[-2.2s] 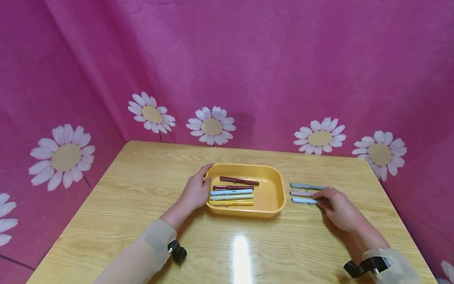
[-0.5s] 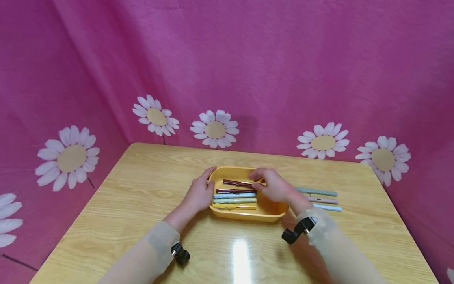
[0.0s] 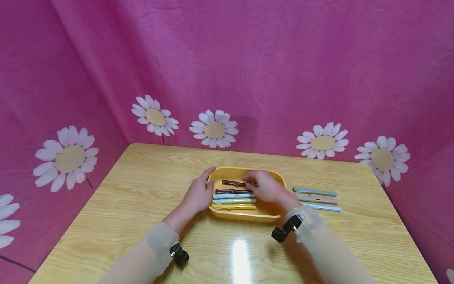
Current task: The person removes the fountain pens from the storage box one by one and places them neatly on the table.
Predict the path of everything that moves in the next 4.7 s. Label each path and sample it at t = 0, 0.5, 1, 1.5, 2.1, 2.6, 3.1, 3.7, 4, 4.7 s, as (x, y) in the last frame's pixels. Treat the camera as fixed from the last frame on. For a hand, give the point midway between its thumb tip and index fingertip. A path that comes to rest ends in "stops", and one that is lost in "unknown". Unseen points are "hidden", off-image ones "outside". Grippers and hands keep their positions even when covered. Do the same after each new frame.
dark red fountain pen: (241, 184) (241, 184) (241, 185) (244, 183) (247, 180) (252, 182) (261, 184) (279, 188) (290, 191) (314, 198)
right hand: (247, 182) (246, 183) (245, 183) (245, 181) (248, 179) (253, 180) (263, 185) (281, 190) (291, 193) (313, 199)

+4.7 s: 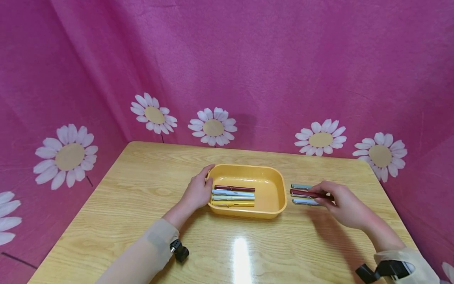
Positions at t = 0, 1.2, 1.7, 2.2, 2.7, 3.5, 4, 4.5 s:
dark red fountain pen: (311, 194) (316, 210) stops
right hand: (310, 195) (313, 208) (310, 202) (291, 190) (274, 185) (253, 181) (243, 183) (239, 183)

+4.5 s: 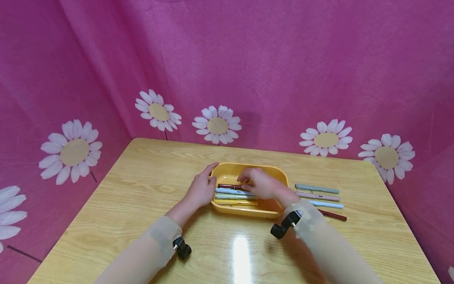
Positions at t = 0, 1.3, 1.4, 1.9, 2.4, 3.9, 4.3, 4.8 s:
dark red fountain pen: (238, 187) (240, 180) (240, 178) (246, 178) (256, 181) (298, 195) (311, 202) (319, 206)
right hand: (242, 182) (243, 180) (243, 179) (247, 178) (257, 182) (297, 197) (309, 202) (316, 205)

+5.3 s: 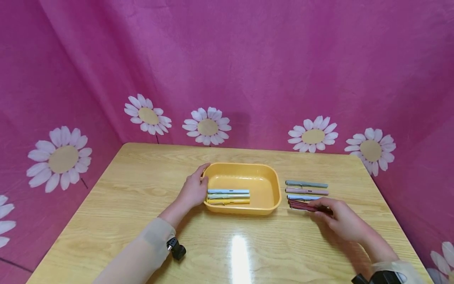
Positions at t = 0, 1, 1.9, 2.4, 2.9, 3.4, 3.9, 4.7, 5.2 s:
right hand: (309, 207) (311, 210) (289, 193) (262, 187) (246, 184) (237, 184) (233, 185) (233, 187) (236, 184)

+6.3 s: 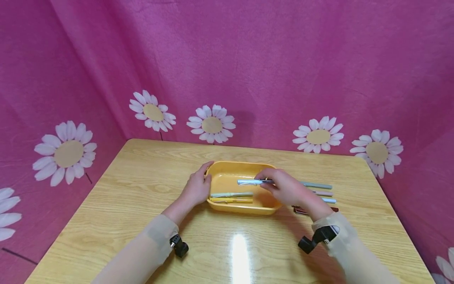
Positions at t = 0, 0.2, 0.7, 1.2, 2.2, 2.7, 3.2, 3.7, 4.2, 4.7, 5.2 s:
light blue fountain pen: (258, 181) (265, 182) (282, 185) (294, 192) (316, 217) (319, 226) stops
right hand: (259, 182) (266, 184) (282, 186) (295, 192) (313, 214) (315, 221) (317, 223) (305, 205) (269, 185) (250, 181) (242, 182)

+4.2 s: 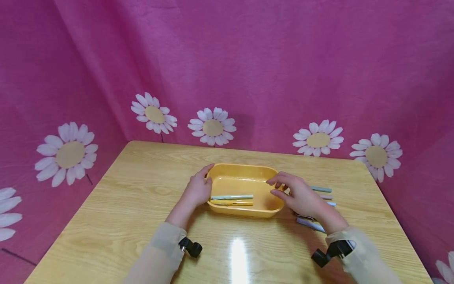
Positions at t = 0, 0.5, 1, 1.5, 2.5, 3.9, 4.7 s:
pale green fountain pen: (232, 196) (232, 196) (232, 196) (232, 196) (232, 193) (240, 182) (260, 188)
right hand: (270, 187) (251, 183) (243, 184) (237, 187) (235, 191) (241, 183) (261, 189)

